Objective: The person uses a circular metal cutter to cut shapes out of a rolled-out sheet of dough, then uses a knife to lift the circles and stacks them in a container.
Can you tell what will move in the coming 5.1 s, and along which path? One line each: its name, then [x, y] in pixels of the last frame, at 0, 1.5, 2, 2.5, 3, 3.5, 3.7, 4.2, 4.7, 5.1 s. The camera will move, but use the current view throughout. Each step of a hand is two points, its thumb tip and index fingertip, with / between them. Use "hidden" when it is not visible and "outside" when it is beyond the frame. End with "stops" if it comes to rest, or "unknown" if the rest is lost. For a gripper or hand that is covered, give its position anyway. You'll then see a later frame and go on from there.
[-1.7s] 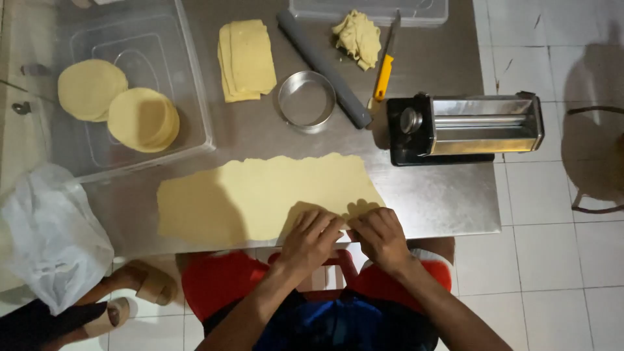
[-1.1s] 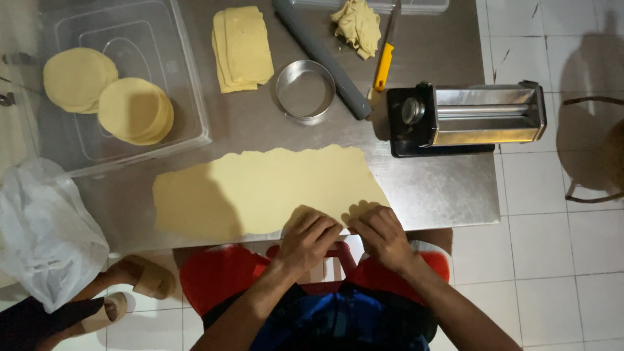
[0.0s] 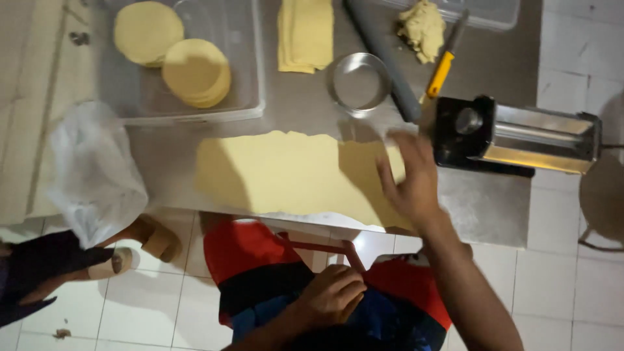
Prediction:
round metal cutter ring: [360, 84] [251, 170] [243, 173] stops
left hand: [365, 293]/[364, 288] [205, 176]/[203, 171] [203, 173]/[202, 168] [192, 165]/[193, 162] [199, 169]/[200, 165] [199, 167]/[201, 164] [198, 167]/[201, 164] [169, 160]/[173, 158] [196, 180]/[194, 171] [195, 178]/[191, 171]
right hand: [382, 157]/[389, 137] [264, 157]/[262, 147] [257, 159]/[252, 152] [262, 160]/[258, 156] [258, 159]/[255, 154] [255, 156]/[254, 153] [258, 156]/[257, 153] [256, 155]/[255, 148] [254, 156]/[249, 156] [253, 154]/[248, 156]

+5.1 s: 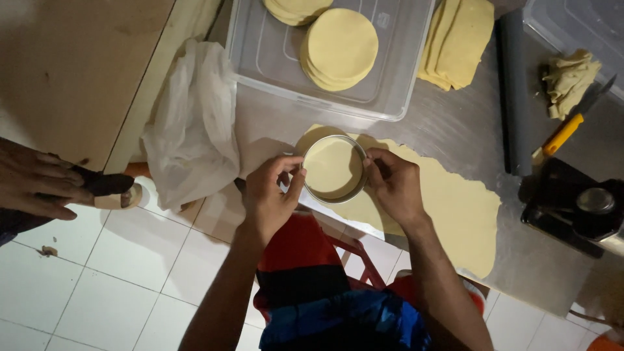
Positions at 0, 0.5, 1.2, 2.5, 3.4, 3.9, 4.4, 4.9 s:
left hand: [303, 169]/[303, 160] [283, 161]/[284, 154] [302, 168]/[301, 160] [301, 165]/[299, 163] [271, 140]/[275, 138] stops
right hand: [369, 162]/[363, 161] [365, 161]/[361, 158] [366, 161]/[364, 159] [299, 178]/[300, 144] [294, 185]/[297, 153] [291, 175]/[312, 144] [298, 182]/[302, 153] [301, 191]/[299, 157]

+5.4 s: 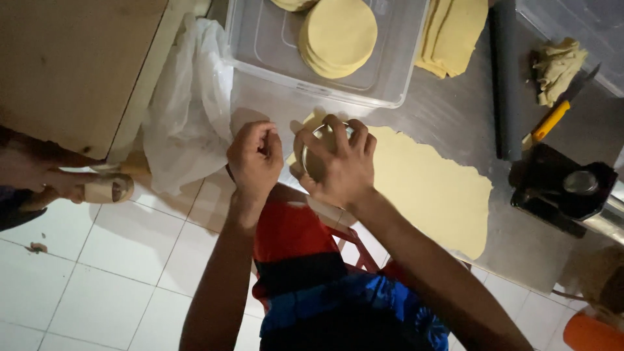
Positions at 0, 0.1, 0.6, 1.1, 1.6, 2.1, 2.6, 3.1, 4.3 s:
round metal cutter ring: [331, 152] [330, 152] [330, 152] [330, 152] [329, 151] [412, 193] [395, 176] stops
left hand: [270, 129]/[274, 127] [272, 128]/[275, 125] [272, 129]/[276, 125] [275, 129]/[277, 128] [273, 131]/[275, 127] [277, 130]/[278, 129] [277, 129]/[278, 128] [316, 172]/[321, 157] [351, 196]/[329, 150]
right hand: [301, 173]/[302, 137] [300, 173]/[300, 139] [301, 171]/[301, 135] [301, 172]/[300, 135] [301, 171]/[300, 131] [392, 201]/[422, 161] [365, 194]/[392, 150] [363, 196]/[387, 150] [363, 194]/[386, 151]

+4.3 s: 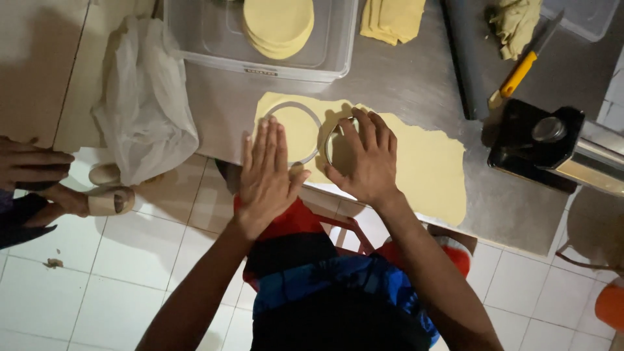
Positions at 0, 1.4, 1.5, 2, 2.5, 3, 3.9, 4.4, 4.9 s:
left hand: [311, 169]/[282, 125] [247, 101]/[243, 92] [245, 99]/[243, 97] [241, 95]/[241, 102] stops
right hand: [323, 166]/[339, 120] [333, 174]/[349, 116] [332, 172]/[349, 117] [325, 174]/[346, 118] [352, 160]/[376, 118] [320, 143]/[341, 113] [323, 139]/[344, 108] [324, 139]/[343, 111] [321, 152]/[337, 116]

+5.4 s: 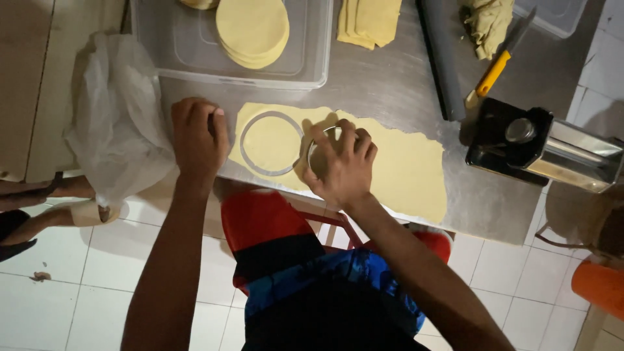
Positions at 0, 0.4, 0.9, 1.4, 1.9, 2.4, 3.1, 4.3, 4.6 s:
round metal cutter ring: [336, 155] [336, 156] [370, 151] [411, 178] [407, 170] [399, 171] [399, 171] [409, 165] [410, 167]
right hand: [304, 167]/[310, 129] [308, 178]/[301, 139] [355, 163]/[383, 107] [393, 185]/[410, 154] [390, 174]/[408, 142] [430, 174]/[430, 167] [426, 177]/[427, 169] [379, 159]/[401, 132] [377, 162]/[396, 148]

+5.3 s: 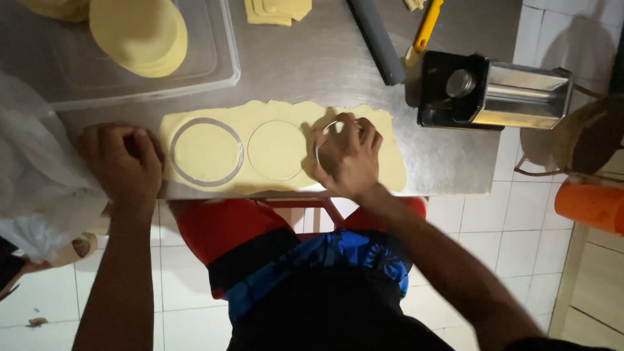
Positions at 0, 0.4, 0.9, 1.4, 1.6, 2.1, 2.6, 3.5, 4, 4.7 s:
round metal cutter ring: [343, 148] [343, 147] [341, 148] [341, 146] [341, 148] [345, 60] [325, 53] [328, 49] stops
left hand: [138, 133]/[132, 138] [139, 134]/[131, 140] [138, 136]/[130, 138] [136, 134]/[129, 139] [134, 133]/[128, 139] [136, 132]/[127, 138] [132, 133]/[128, 139] [252, 123]/[261, 100] [256, 112]/[259, 103] [269, 115]/[267, 108]
right hand: [307, 159]/[320, 122] [312, 172]/[301, 138] [314, 175]/[298, 144] [305, 155]/[318, 118] [307, 168]/[306, 129] [337, 78]/[358, 28] [290, 80]/[304, 37] [303, 127]/[294, 106] [304, 119]/[295, 103] [285, 119]/[283, 109]

